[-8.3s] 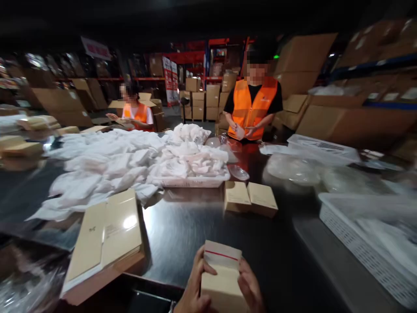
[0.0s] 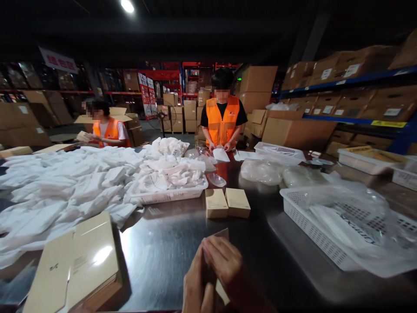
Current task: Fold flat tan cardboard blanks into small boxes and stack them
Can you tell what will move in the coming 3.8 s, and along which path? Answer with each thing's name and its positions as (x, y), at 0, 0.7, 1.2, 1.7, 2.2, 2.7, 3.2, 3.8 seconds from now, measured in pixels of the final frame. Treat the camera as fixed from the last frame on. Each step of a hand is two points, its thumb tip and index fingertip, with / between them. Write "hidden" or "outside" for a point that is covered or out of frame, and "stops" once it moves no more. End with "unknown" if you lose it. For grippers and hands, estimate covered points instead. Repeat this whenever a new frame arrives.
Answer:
small tan cardboard box: (218, 274) (218, 273) (209, 261) (207, 261) (208, 263) (206, 268) stops

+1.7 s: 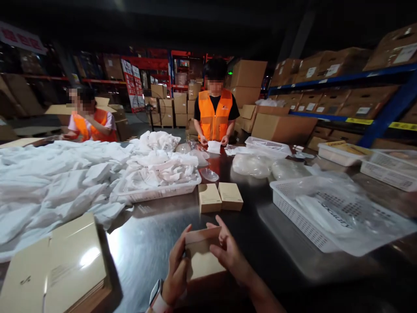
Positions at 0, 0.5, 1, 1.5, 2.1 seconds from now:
right hand: (214, 246)/(217, 218) (218, 262)/(214, 227) (211, 250)/(206, 235) (223, 296)/(208, 252) (228, 306)/(214, 275)

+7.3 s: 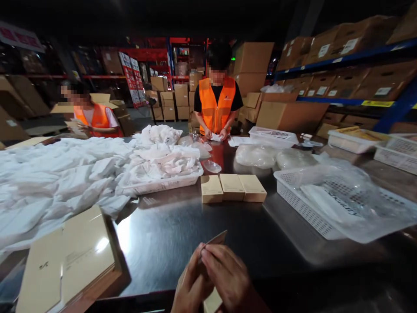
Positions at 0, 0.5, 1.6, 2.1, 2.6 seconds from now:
small tan cardboard box: (212, 280) (219, 279) (213, 274) (208, 279) (204, 279)
left hand: (218, 296)/(208, 259) (203, 278)/(217, 263) (200, 273)/(199, 250) (195, 290)/(197, 267) (190, 299)/(197, 273)
right hand: (213, 268)/(201, 255) (215, 262)/(202, 254) (295, 247)/(293, 248) (249, 261)/(248, 253) (219, 288)/(217, 245)

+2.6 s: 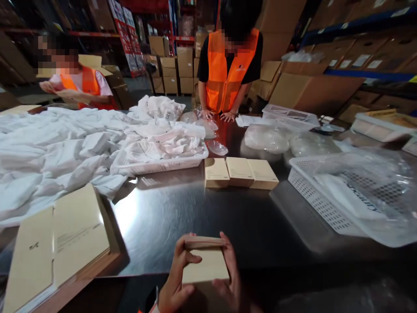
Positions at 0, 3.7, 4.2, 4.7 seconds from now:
small tan cardboard box: (205, 270) hidden hidden (205, 255)

